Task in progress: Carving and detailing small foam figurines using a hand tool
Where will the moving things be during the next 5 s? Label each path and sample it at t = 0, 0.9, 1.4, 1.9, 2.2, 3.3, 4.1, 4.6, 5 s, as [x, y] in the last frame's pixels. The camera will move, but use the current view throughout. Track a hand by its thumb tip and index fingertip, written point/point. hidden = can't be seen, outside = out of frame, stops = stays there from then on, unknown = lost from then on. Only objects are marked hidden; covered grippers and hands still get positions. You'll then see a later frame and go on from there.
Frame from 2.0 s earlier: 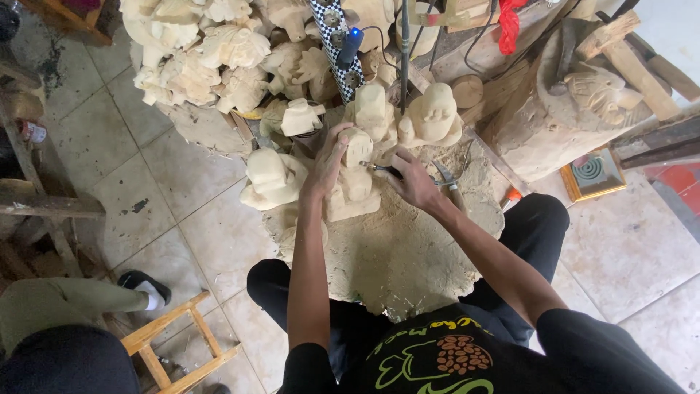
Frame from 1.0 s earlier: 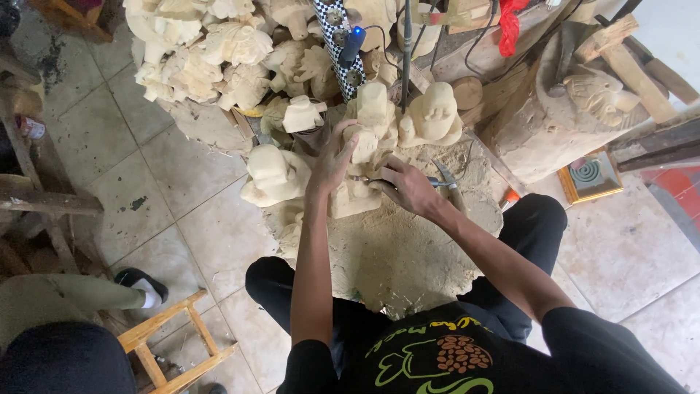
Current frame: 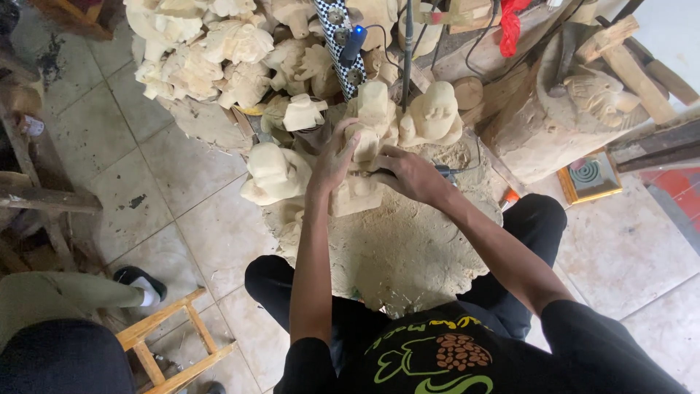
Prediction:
left hand: [359, 131]/[359, 116] [355, 132]/[355, 118] [353, 131]/[355, 116] [353, 130]/[355, 116] [358, 132]/[356, 117] [357, 142]/[340, 131] [328, 131]/[328, 134] [332, 130]/[331, 131] [338, 131]/[334, 131]

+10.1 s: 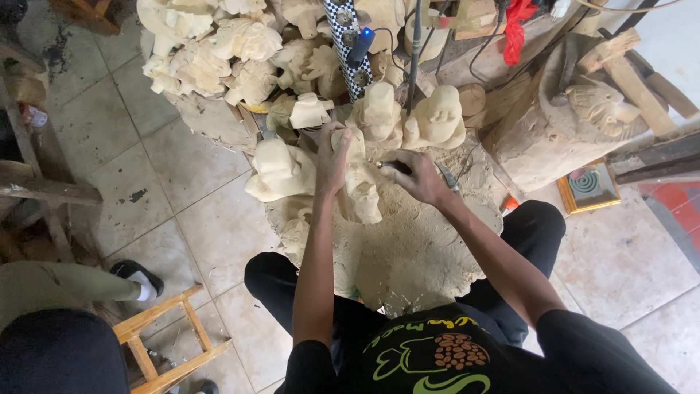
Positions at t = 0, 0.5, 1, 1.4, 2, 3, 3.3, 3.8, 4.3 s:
pale blocky carved figurine: [358, 177] [357, 173] [357, 165] [360, 166] [360, 167] [361, 165] [363, 165] [379, 170] [359, 165]
black rotary carving tool: [400, 166] [405, 152] [403, 150] [401, 158] [402, 154] [405, 155] [406, 159] [430, 160] [430, 160]
left hand: [349, 131]/[347, 130] [346, 135]/[343, 126] [357, 150]/[345, 135] [358, 154]/[346, 137] [359, 154]/[347, 137] [365, 154]/[349, 137] [366, 150]/[347, 131] [393, 158]/[391, 148] [444, 154]/[433, 110]
right hand: [381, 172]/[386, 172] [406, 169]/[402, 152] [408, 170]/[401, 144] [408, 175]/[405, 157] [418, 172]/[410, 150] [427, 176]/[413, 150] [429, 181]/[419, 165] [434, 177]/[433, 165] [450, 148]/[466, 126]

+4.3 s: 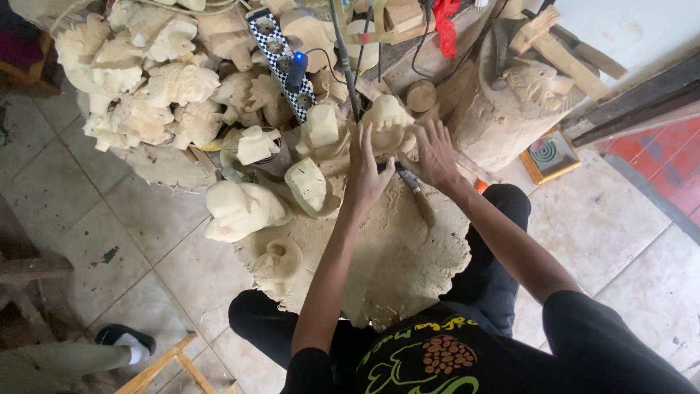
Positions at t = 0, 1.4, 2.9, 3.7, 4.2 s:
pale blocky carved figurine: [313, 189] [313, 189] [313, 189] [306, 183] [297, 168]
pale rounded carved figurine: [388, 125] [388, 137] [366, 201] stops
left hand: [391, 162]/[370, 122] [390, 182]/[366, 135] [344, 209]/[297, 189] [333, 192]/[274, 178] [314, 177]/[263, 154]
right hand: [399, 153]/[408, 130] [376, 173]/[396, 112] [354, 195]/[337, 126] [321, 187]/[316, 166] [301, 191]/[302, 147]

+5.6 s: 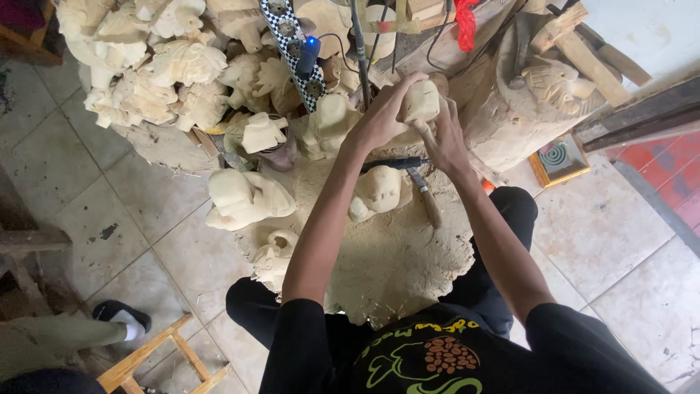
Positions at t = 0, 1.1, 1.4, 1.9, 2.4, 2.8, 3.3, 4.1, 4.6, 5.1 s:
pale blocky carved figurine: [419, 107] [395, 121] stops
pale rounded carved figurine: [378, 192] [381, 187] [360, 191] [328, 180] [332, 184] [329, 179] [356, 192] [349, 201] [336, 192] [340, 188]
small piece of sandpaper: hidden hidden hidden [381, 181] [378, 175] [385, 176] [377, 167] [367, 180] [348, 175] [343, 168]
left hand: [421, 124]/[425, 79] [402, 206]/[393, 156] [365, 204]/[348, 168] [330, 173]/[301, 153] [333, 177]/[306, 157] [332, 179]/[308, 153] [363, 212]/[363, 177] [361, 207]/[352, 188] [321, 177]/[316, 166] [326, 175]/[325, 168]
right hand: [415, 120]/[428, 95] [421, 140]/[438, 108] [410, 159]/[408, 149] [374, 187]/[379, 185] [375, 181]/[375, 179] [396, 168]/[392, 166] [385, 169]/[382, 168] [371, 181]/[364, 172] [348, 187]/[347, 178] [349, 184]/[350, 197]

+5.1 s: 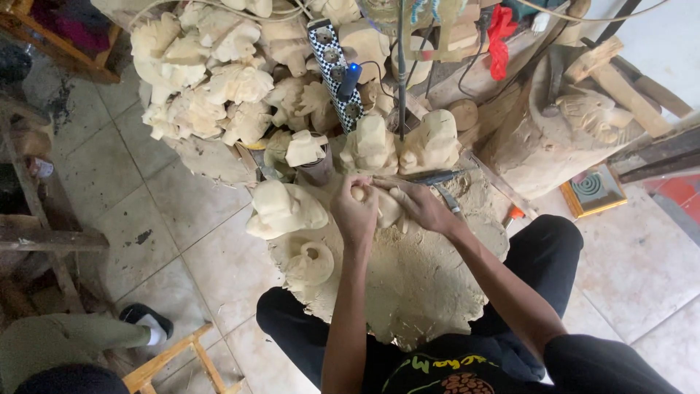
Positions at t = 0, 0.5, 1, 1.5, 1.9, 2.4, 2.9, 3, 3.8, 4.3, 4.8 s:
small piece of sandpaper: [384, 182] [397, 181] [389, 186] [388, 176] [399, 173] [389, 177] stops
left hand: [366, 188]/[366, 181] [362, 184]/[363, 177] [369, 188]/[367, 182] [378, 190]/[375, 185] [370, 179]/[371, 167] [373, 176]/[376, 164] stops
right hand: [389, 197]/[389, 210] [403, 190]/[391, 187] [398, 195]/[382, 186] [394, 192]/[380, 173] [403, 183]/[390, 168] [394, 196]/[380, 178] [401, 192]/[388, 174] stops

